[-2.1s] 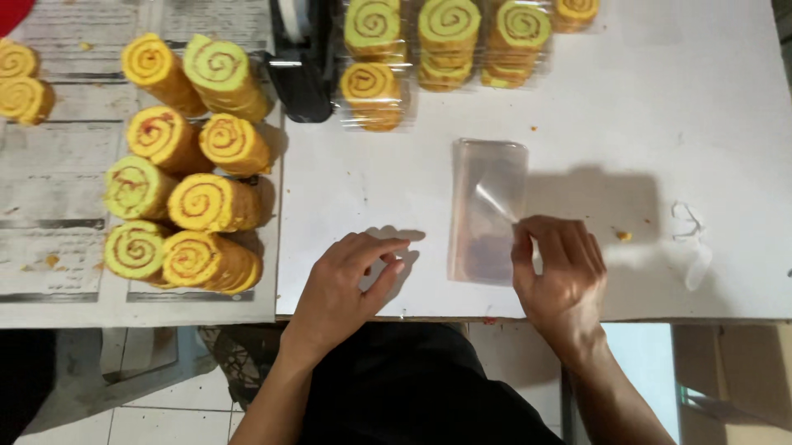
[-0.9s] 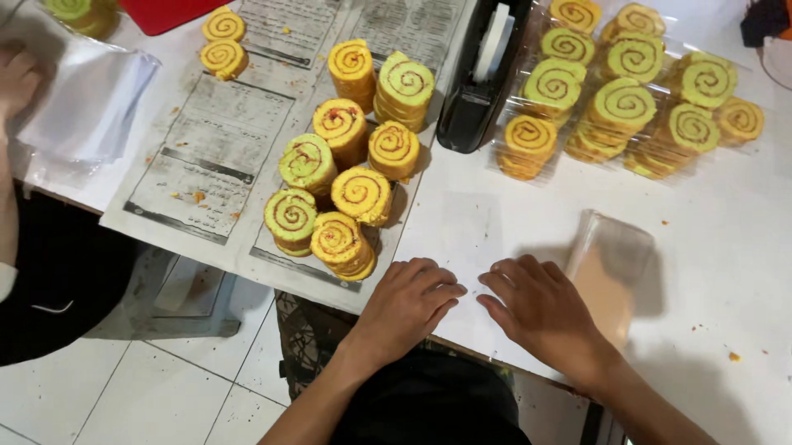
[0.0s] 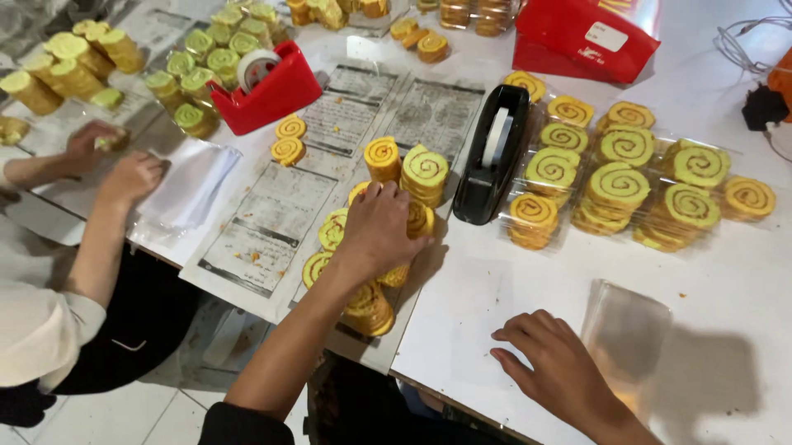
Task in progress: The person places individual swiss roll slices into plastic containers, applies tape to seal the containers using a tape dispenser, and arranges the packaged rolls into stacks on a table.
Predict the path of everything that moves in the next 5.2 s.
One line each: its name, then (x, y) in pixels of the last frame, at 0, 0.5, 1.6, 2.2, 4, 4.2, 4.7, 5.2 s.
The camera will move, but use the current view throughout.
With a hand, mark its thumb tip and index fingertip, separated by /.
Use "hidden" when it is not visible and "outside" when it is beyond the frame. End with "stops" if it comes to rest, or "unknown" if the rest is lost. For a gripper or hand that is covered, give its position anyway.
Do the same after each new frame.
yellow swiss roll slice: (418, 219) (420, 216) (491, 327) (485, 327) (571, 261) (557, 272) (562, 289) (567, 283)
clear plastic wrapper: (480, 324) (480, 324) (480, 324) (480, 324) (573, 250) (554, 267) (555, 287) (557, 283)
left hand: (433, 238)/(405, 201) (431, 234)/(407, 199) (483, 351)/(493, 300) (469, 359)/(470, 353) (559, 276)/(560, 242) (545, 278)/(556, 242) (539, 293)/(545, 237) (563, 312)/(562, 309)
right hand: (494, 353)/(495, 339) (495, 353)/(495, 338) (528, 328)/(519, 320) (519, 323)/(514, 316) (621, 261)/(581, 237) (576, 272)/(570, 247) (575, 286)/(573, 265) (595, 281)/(581, 261)

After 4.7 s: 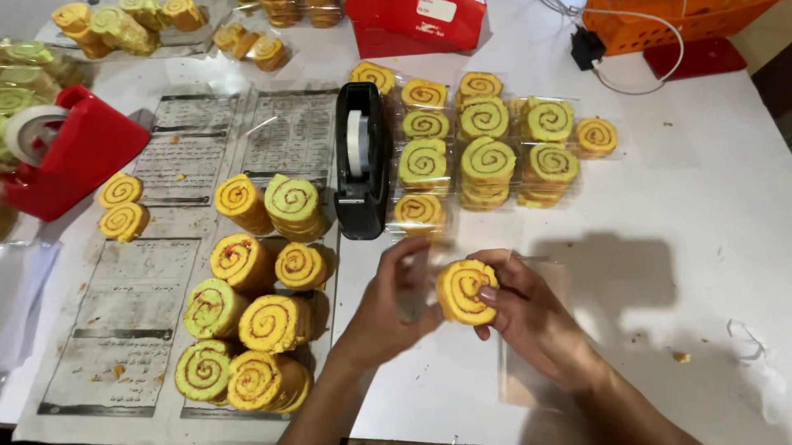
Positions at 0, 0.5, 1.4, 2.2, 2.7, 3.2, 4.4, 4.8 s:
yellow swiss roll slice: (469, 292) (469, 292) (464, 272) (457, 290) (450, 291) (446, 296) (443, 288) (448, 295)
clear plastic wrapper: (464, 284) (468, 283) (465, 272) (455, 289) (449, 292) (447, 289) (443, 288) (447, 294)
left hand: (445, 314)/(432, 251) (473, 329)/(471, 328) (467, 322)/(467, 322) (465, 327)/(450, 310) (454, 308)/(394, 225) (450, 311)/(438, 264) (419, 280)/(432, 264) (453, 311)/(443, 272)
right hand: (478, 288)/(472, 263) (492, 285)/(476, 263) (475, 305)/(488, 222) (465, 300)/(467, 234) (470, 311)/(458, 246) (456, 315)/(456, 267) (451, 309)/(448, 296) (468, 293)/(461, 279)

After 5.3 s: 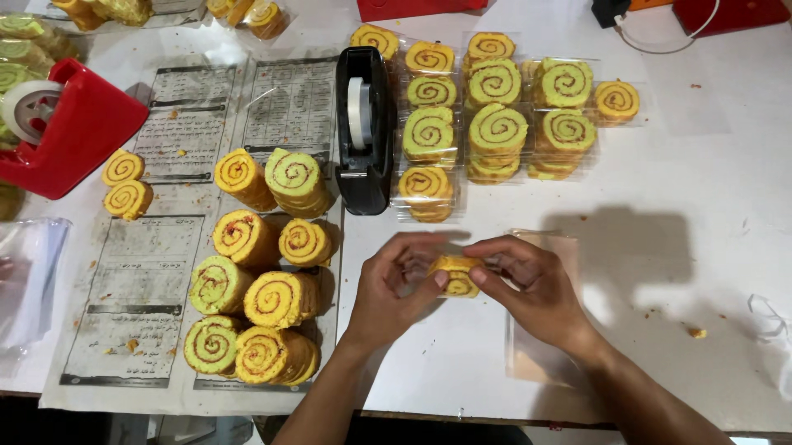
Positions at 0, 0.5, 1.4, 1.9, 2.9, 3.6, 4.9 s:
left hand: (450, 274)/(444, 243) (454, 282)/(440, 251) (452, 276)/(442, 253) (450, 290)/(442, 253) (345, 169)/(340, 174) (345, 161)/(336, 189) (451, 279)/(445, 268)

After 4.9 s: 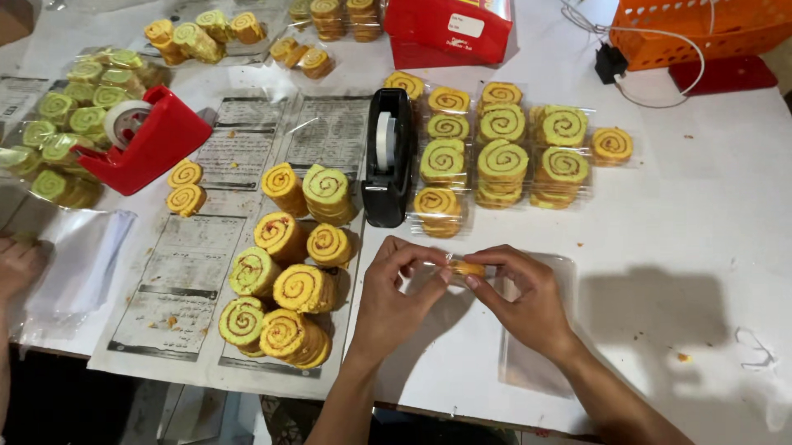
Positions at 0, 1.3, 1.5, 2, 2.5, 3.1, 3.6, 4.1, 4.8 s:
yellow swiss roll slice: (465, 269) (460, 265) (460, 267) (462, 272) (449, 290) (465, 273) (464, 269) (478, 256) (466, 250)
clear plastic wrapper: (464, 269) (460, 265) (461, 267) (461, 271) (447, 290) (465, 272) (463, 268) (476, 257) (467, 251)
left hand: (449, 271)/(445, 263) (449, 282)/(443, 288) (451, 283)/(438, 289) (436, 284)/(425, 271) (459, 302)/(455, 279) (467, 261)/(475, 252) (462, 266)/(463, 244) (469, 270)/(471, 258) (453, 253)/(451, 229)
right hand: (466, 279)/(466, 259) (466, 281)/(461, 290) (467, 285)/(460, 293) (465, 294)/(466, 291) (463, 300)/(466, 283) (478, 262)/(481, 249) (473, 268)/(476, 253) (503, 240)/(469, 237) (507, 237)/(495, 221)

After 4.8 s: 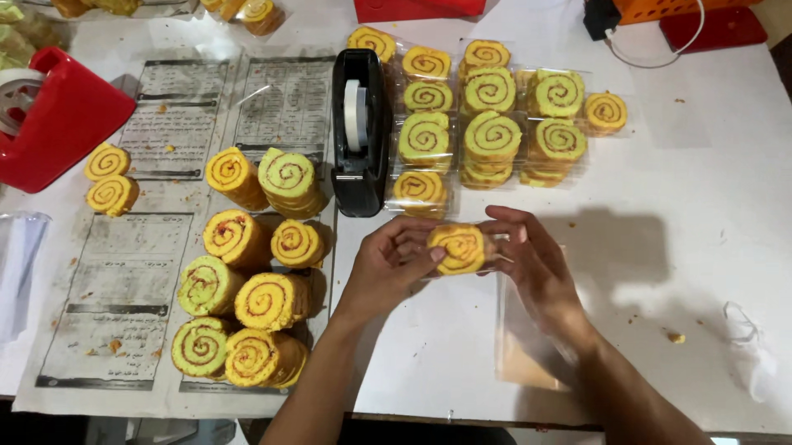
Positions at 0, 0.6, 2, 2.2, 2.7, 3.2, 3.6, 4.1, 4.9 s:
yellow swiss roll slice: (457, 248) (455, 259) (615, 101) stops
clear plastic wrapper: (459, 250) (455, 257) (615, 103) stops
clear plastic wrapper: hidden hidden (624, 312) (624, 312) (624, 312) (624, 312) (570, 309) (558, 308) (432, 296)
left hand: (445, 256)/(439, 225) (437, 247)/(438, 230) (482, 284)/(487, 278) (480, 281)/(486, 274) (479, 276)/(487, 271) (509, 294)/(510, 284) (519, 349)/(520, 336) (519, 349)/(507, 350) (409, 325)/(402, 329)
right hand: (506, 234)/(487, 211) (469, 264)/(467, 227) (639, 95)/(651, 82) (636, 94)/(658, 73) (621, 125)/(639, 66) (609, 250)/(611, 260) (560, 366)/(558, 355) (555, 362)/(552, 353) (529, 326)/(534, 324)

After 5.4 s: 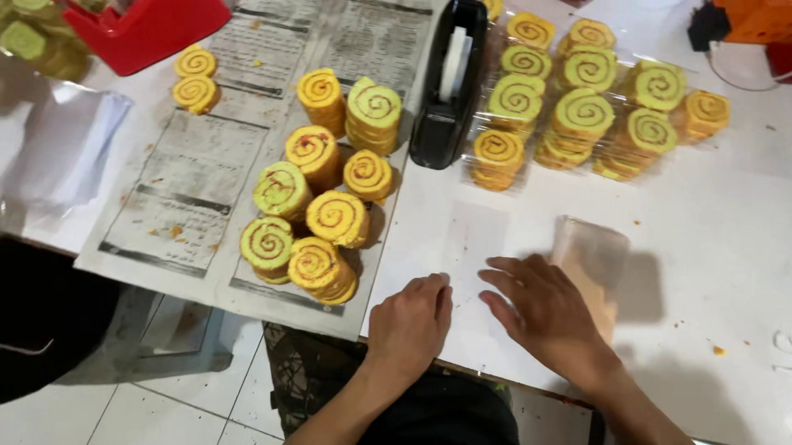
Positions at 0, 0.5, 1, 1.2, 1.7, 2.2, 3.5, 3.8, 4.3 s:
yellow swiss roll slice: (368, 173) (368, 173) (371, 170) (374, 169) (378, 172) (415, 189) (474, 269) (472, 262) (468, 277)
left hand: (448, 294)/(443, 284) (416, 236)/(392, 215) (394, 197)/(346, 156) (396, 195)/(348, 161) (393, 204)/(364, 144) (419, 226)/(408, 160) (465, 321)/(456, 314) (466, 294)/(457, 281) (434, 271)/(458, 278)
right hand: (488, 295)/(487, 276) (471, 298)/(473, 280) (477, 293)/(474, 274) (477, 293)/(474, 274) (477, 291)/(474, 272) (486, 278)/(481, 264) (505, 283)/(501, 254) (487, 297)/(493, 285) (495, 288)/(499, 286)

